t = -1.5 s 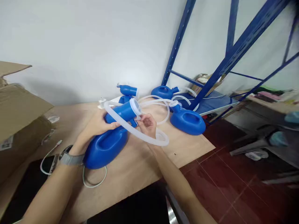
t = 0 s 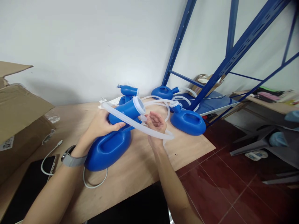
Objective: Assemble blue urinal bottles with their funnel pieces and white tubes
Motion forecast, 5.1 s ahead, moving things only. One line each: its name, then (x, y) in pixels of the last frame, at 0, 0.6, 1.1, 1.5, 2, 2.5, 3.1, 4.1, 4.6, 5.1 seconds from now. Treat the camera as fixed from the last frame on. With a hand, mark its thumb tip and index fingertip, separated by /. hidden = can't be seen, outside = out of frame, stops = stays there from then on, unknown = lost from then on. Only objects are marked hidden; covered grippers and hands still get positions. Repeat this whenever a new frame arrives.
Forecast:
blue funnel piece: (126, 111) (126, 111) (125, 110) (125, 110) (125, 111) (125, 111) (125, 111) (97, 116) (87, 110) (71, 109)
white corrugated tube with cap: (138, 126) (138, 123) (137, 128) (138, 128) (137, 133) (138, 133) (139, 132) (133, 80) (123, 83) (111, 110)
left hand: (126, 122)/(122, 110) (126, 120)/(120, 113) (124, 118)/(122, 109) (126, 119)/(122, 110) (123, 121)/(121, 113) (122, 120)/(117, 117) (123, 118)/(120, 114) (100, 121)/(97, 119) (87, 121)/(81, 118) (86, 121)/(81, 122)
right hand: (145, 116)/(148, 114) (145, 122)/(143, 119) (137, 125)/(134, 118) (140, 122)/(139, 118) (139, 122)/(137, 119) (137, 123)/(133, 120) (138, 122)/(135, 121) (155, 135)/(155, 125) (159, 107)/(153, 104) (187, 98)/(168, 95)

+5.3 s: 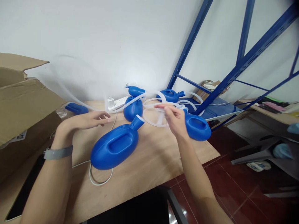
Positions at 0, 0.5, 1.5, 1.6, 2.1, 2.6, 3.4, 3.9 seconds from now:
white corrugated tube with cap: (96, 109) (59, 73) (51, 110) (50, 103) (43, 108) (68, 96) (79, 86) (88, 93)
left hand: (111, 121)/(111, 120) (125, 138)/(132, 125) (130, 133)/(127, 125) (130, 133)/(128, 125) (129, 133)/(129, 125) (130, 133)/(129, 126) (129, 134)/(129, 125) (132, 124)/(128, 125)
right hand: (166, 106)/(158, 107) (143, 114)/(138, 113) (139, 124)/(137, 110) (143, 124)/(139, 110) (143, 125)/(138, 115) (143, 119)/(139, 117) (132, 124)/(133, 122) (133, 124)/(134, 124)

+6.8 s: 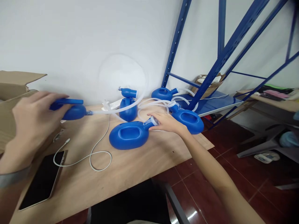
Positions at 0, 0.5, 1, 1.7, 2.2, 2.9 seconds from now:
blue urinal bottle: (129, 135) (129, 136) (132, 137) (141, 135) (138, 137) (135, 136)
blue funnel piece: (69, 110) hidden hidden (128, 123) (128, 126) (127, 127)
white corrugated tube with cap: (124, 56) (146, 153) (140, 102) (146, 96) (147, 95) (140, 97)
right hand: (149, 129)/(146, 114) (155, 132)/(155, 110) (143, 151)/(143, 150) (143, 151)/(146, 133) (141, 146)/(137, 136) (132, 146)/(133, 135)

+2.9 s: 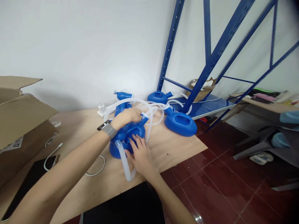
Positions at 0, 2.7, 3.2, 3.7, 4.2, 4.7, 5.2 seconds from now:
blue urinal bottle: (128, 138) (80, 107) (81, 113) (79, 116) stops
blue funnel piece: (121, 129) (63, 101) (60, 106) stops
white corrugated tube with cap: (133, 100) (77, 83) (76, 87) (73, 88) stops
blue urinal bottle: (180, 123) (180, 124) (173, 134) (149, 147) (136, 149) stops
white corrugated tube with cap: (152, 112) (152, 112) (148, 112) (146, 115) (140, 117) stops
left hand: (143, 118)/(139, 119) (90, 112)/(63, 109) (86, 121)/(61, 113) (90, 151)/(88, 154) (114, 150)/(115, 135) (114, 148)/(115, 137) (119, 140)/(114, 135)
right hand: (126, 149)/(128, 138) (168, 116)/(173, 111) (160, 128)/(163, 122) (135, 148)/(133, 129) (125, 157)/(117, 138) (126, 156)/(118, 140) (122, 145)/(123, 141)

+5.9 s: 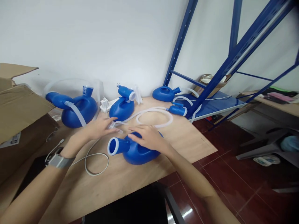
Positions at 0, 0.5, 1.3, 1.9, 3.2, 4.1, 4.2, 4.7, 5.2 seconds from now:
blue funnel piece: (178, 110) (177, 111) (149, 103) (143, 106) (127, 108) (132, 106) (134, 105) (128, 112) (122, 114)
white corrugated tube with cap: (152, 115) (152, 117) (111, 114) (107, 100) (96, 114) (98, 81) (98, 74) (91, 83) (93, 84)
left hand: (119, 128)/(118, 119) (114, 159)/(115, 133) (112, 134)/(113, 127) (112, 107)/(112, 103) (120, 112)/(113, 116) (120, 115)/(110, 119) (121, 120)/(115, 120) (131, 120)/(128, 104) (124, 121)/(121, 110)
right hand: (129, 135)/(127, 130) (174, 110)/(177, 108) (149, 103)/(150, 104) (145, 107)/(146, 109) (128, 113)/(131, 113) (132, 111)/(136, 111) (133, 108)/(138, 108) (127, 112)/(130, 108) (126, 112)/(125, 108)

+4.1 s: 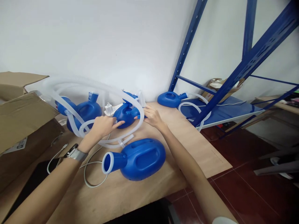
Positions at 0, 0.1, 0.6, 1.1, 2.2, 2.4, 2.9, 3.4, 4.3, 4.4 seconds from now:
blue funnel piece: (135, 113) (138, 112) (131, 120) (125, 121) (119, 119) (121, 118) (119, 120) (120, 120) (124, 118) (124, 118)
white corrugated tube with cap: (103, 88) (102, 82) (95, 90) (97, 91) (90, 101) (90, 91) (89, 90) (88, 90) (88, 95) (89, 91)
left hand: (123, 121)/(113, 125) (124, 127)/(118, 126) (134, 128)/(132, 111) (126, 128)/(124, 117) (122, 123)/(115, 111) (123, 124)/(117, 113) (123, 125)/(117, 114) (123, 123)/(116, 114) (127, 120)/(121, 115) (127, 120)/(120, 115)
right hand: (135, 118)/(140, 117) (137, 114)/(141, 114) (129, 120)/(133, 116) (129, 120)/(128, 115) (137, 111)/(138, 112) (134, 113)/(134, 117) (129, 117)/(136, 121) (132, 115)/(134, 120) (134, 108)/(138, 116) (134, 108)/(136, 116)

